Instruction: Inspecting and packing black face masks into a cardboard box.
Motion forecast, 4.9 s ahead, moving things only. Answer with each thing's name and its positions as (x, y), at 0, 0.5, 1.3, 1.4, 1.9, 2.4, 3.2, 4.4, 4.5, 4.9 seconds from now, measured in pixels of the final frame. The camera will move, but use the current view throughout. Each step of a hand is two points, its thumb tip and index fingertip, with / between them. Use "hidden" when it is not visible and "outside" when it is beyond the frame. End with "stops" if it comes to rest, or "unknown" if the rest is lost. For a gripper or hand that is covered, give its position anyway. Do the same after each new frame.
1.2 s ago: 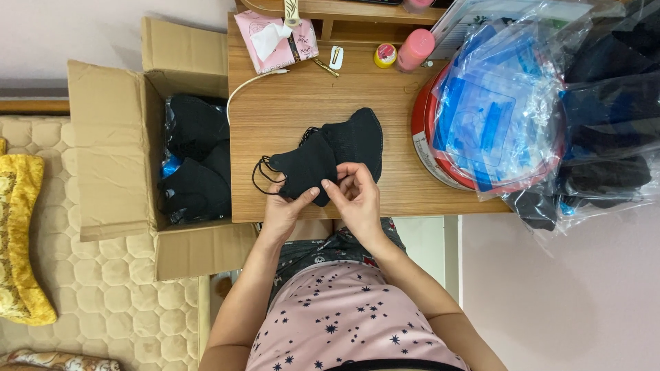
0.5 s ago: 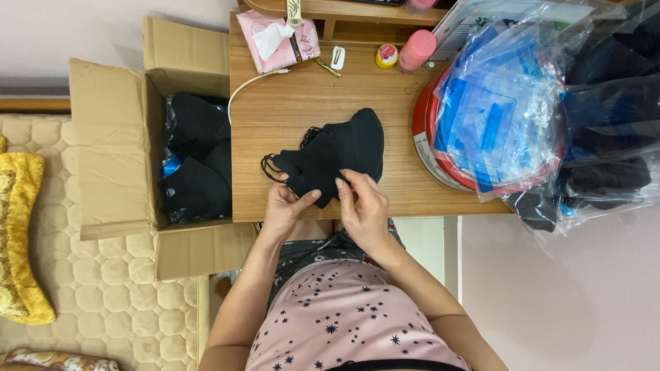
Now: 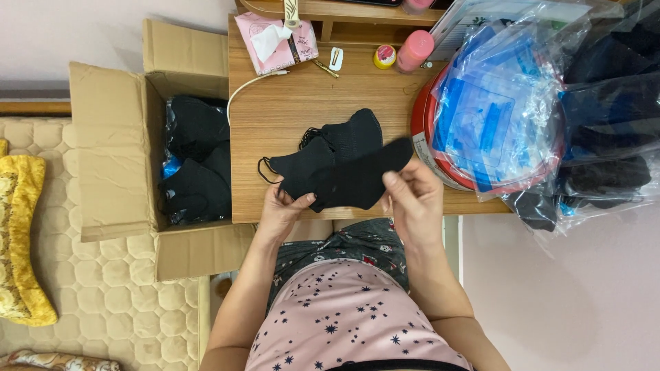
black face mask: (360, 179) (358, 144) (355, 149) (355, 149) (356, 144) (356, 144) hidden hidden hidden hidden
black face mask: (304, 166) (293, 171) (303, 171) (305, 171) (307, 170) (307, 174) (350, 144) (353, 147) (353, 147) hidden
stack of black face masks: (353, 138) (353, 138) (353, 138) (353, 138) (353, 138) (353, 138) (353, 138) (353, 138) (353, 138) (343, 154)
left hand: (310, 202)/(298, 178) (302, 197)/(286, 167) (308, 200)/(293, 172) (306, 202)/(293, 176) (311, 200)/(296, 172) (307, 193)/(298, 171) (312, 194)/(303, 162) stops
right hand: (389, 176)/(390, 166) (377, 150)/(379, 148) (370, 154)/(382, 137) (371, 154)/(385, 135) (325, 183)/(334, 166) (328, 184)/(329, 181) (374, 152)/(374, 150) (355, 154)/(387, 129) (354, 154)/(387, 129) (350, 160)/(375, 138)

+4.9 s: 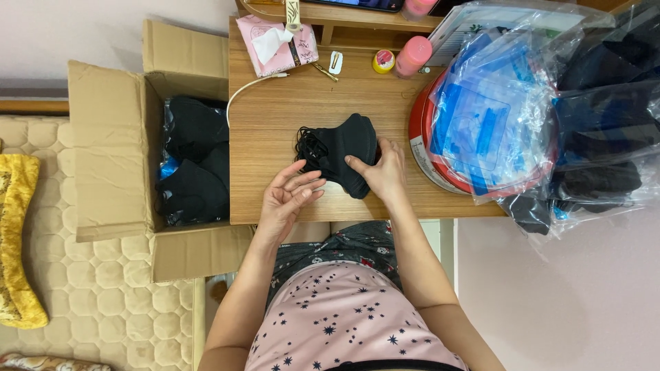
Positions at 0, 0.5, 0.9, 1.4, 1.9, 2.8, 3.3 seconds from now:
stack of black face masks: (344, 154) (339, 160) (341, 169) (337, 173) (338, 175) (341, 168) (337, 168)
left hand: (309, 192)/(302, 160) (324, 184)/(306, 145) (337, 183)/(344, 142) (345, 184)/(351, 155) (347, 184)/(354, 159) (298, 159)/(307, 152) (329, 174)/(331, 163)
right hand: (348, 161)/(374, 139) (341, 169)/(364, 139) (335, 182)/(351, 157) (336, 186)/(345, 160) (338, 188)/(346, 163) (337, 167)/(355, 154) (335, 185)/(345, 153)

